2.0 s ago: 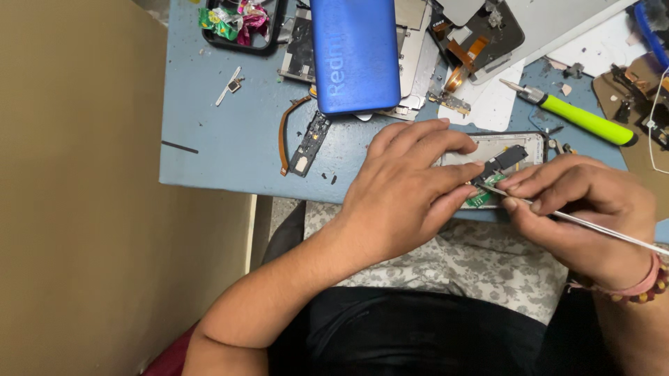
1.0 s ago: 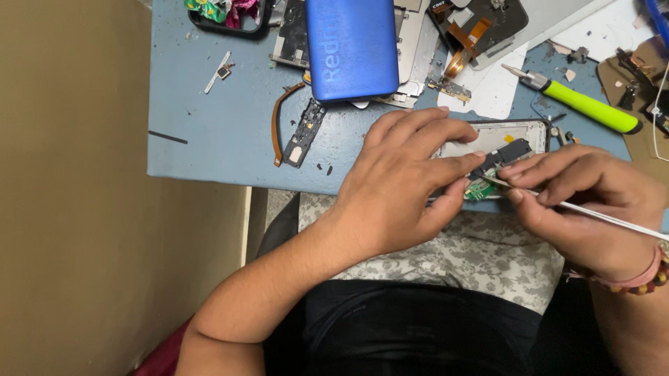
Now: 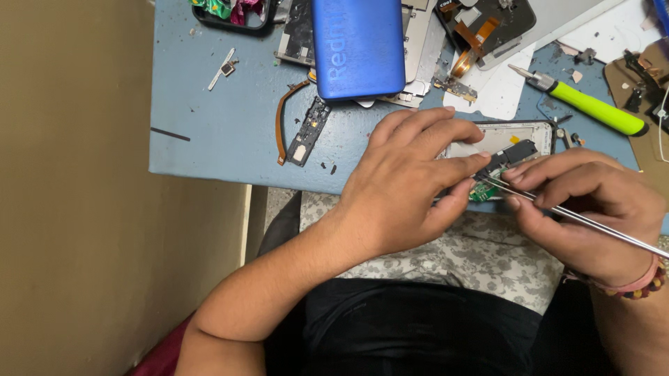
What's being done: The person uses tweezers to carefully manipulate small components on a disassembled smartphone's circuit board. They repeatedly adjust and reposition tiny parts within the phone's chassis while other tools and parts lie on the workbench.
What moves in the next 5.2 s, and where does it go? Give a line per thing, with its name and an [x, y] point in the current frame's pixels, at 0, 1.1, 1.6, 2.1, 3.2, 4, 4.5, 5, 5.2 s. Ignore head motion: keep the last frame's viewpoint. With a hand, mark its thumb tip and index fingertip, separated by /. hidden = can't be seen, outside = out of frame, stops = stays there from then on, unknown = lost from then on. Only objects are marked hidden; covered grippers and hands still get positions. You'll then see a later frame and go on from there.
metal tweezers: [578, 217] [564, 228] [559, 228] [571, 226] [568, 223] [573, 229] stops
left hand: [467, 189]/[482, 162] [466, 187]/[483, 158] [467, 189]/[486, 158] [466, 186]/[467, 173] [460, 179]/[473, 161] [459, 173]/[459, 161] [438, 148]/[435, 134] [448, 155]/[446, 138] [457, 162]/[456, 144]
right hand: [517, 205]/[542, 204] [505, 198]/[539, 210] [504, 206]/[536, 212] [512, 207]/[545, 211] [513, 202]/[542, 208] [520, 209]/[551, 209] [523, 204]/[558, 209] [519, 204]/[552, 210] [519, 203]/[552, 209]

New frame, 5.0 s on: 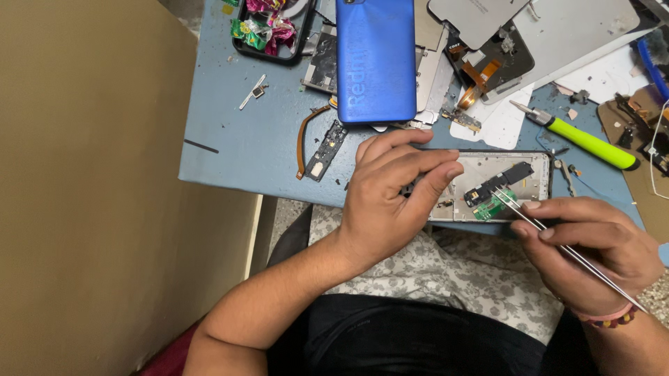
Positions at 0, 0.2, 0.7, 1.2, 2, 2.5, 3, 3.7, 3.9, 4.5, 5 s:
metal tweezers: [570, 250] [569, 249] [565, 250] [555, 254] stops
left hand: [454, 175]/[452, 160] [462, 182]/[462, 166] [477, 212]/[480, 189] stops
right hand: [519, 225]/[550, 232] [519, 224]/[550, 231] [516, 222]/[546, 228] [509, 228]/[535, 231] [508, 233]/[530, 230] stops

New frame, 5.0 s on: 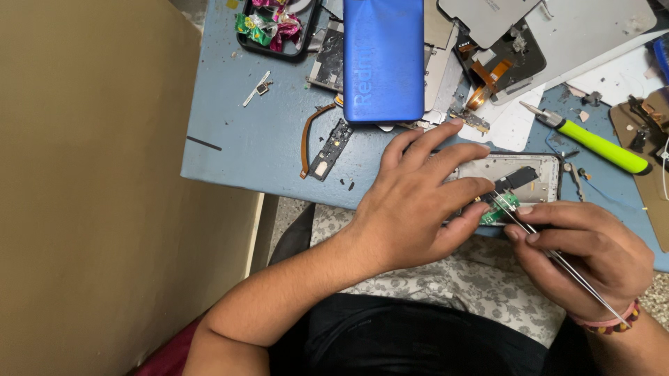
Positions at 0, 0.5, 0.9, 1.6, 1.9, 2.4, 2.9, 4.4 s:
metal tweezers: [560, 258] [571, 260] [606, 243] [599, 238] [598, 237] [594, 240] stops
right hand: [514, 237]/[537, 235] [523, 229]/[549, 235] [561, 220]/[597, 217] [555, 217]/[586, 216] [554, 218]/[583, 216] [544, 220]/[578, 220] [545, 222]/[576, 217] [536, 223]/[566, 222]

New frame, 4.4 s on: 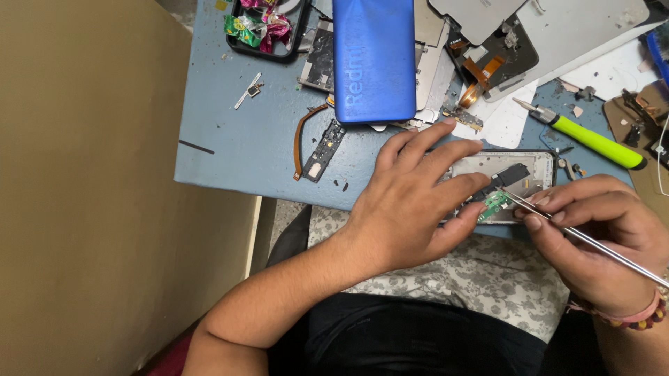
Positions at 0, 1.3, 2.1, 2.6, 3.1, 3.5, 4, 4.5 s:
metal tweezers: [587, 239] [576, 246] [576, 241] [577, 243] [574, 244] [574, 244] [577, 243] [581, 243]
left hand: [477, 212]/[479, 183] [461, 206]/[480, 179] [464, 208]/[481, 184] [465, 207]/[480, 184] [465, 203]/[480, 180] [456, 201]/[468, 186] [459, 202]/[473, 185] [466, 208]/[478, 202]
right hand: [532, 220]/[563, 218] [516, 229]/[541, 231] [518, 229]/[541, 227] [515, 226]/[538, 227] [513, 223]/[535, 225] [514, 225]/[537, 227] [515, 222]/[541, 226] [519, 222]/[546, 227]

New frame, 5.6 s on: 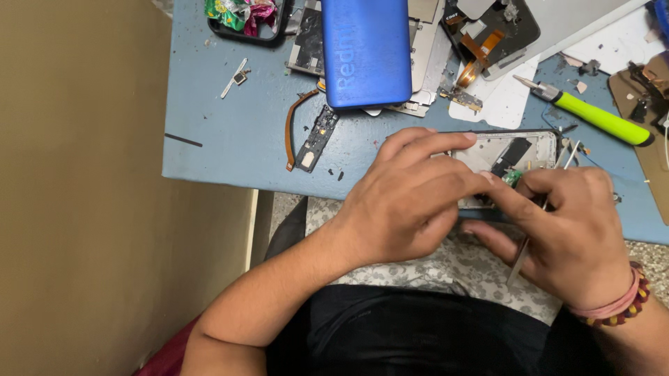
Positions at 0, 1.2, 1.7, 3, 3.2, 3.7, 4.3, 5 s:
metal tweezers: [544, 212] [554, 221] [619, 218] [606, 228] [605, 225] [593, 241] [601, 225] [560, 272]
left hand: [450, 193]/[486, 180] [459, 190]/[480, 169] [471, 207]/[487, 183] [492, 216]/[490, 176] [491, 216]/[490, 174] [491, 214]/[488, 175] stops
right hand: [478, 233]/[488, 184] [513, 207]/[517, 195] [573, 227]/[574, 211] [558, 218]/[595, 223] [559, 217]/[596, 224] [532, 223]/[572, 237] [551, 218]/[589, 226] [509, 234]/[544, 251]

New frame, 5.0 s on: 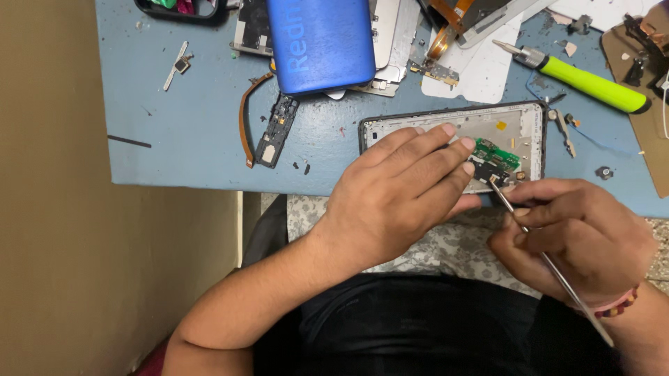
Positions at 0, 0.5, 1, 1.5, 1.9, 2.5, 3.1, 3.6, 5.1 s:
metal tweezers: [550, 262] [585, 242] [582, 240] [547, 269] [576, 246] [590, 221] [593, 224] [585, 239] [539, 264]
right hand: [495, 223]/[532, 241] [516, 211]/[555, 231] [517, 212]/[553, 233] [499, 217]/[527, 234] [515, 203]/[547, 218] [540, 202]/[571, 215] [529, 205]/[566, 225] [515, 207]/[552, 229] [492, 217]/[521, 238]

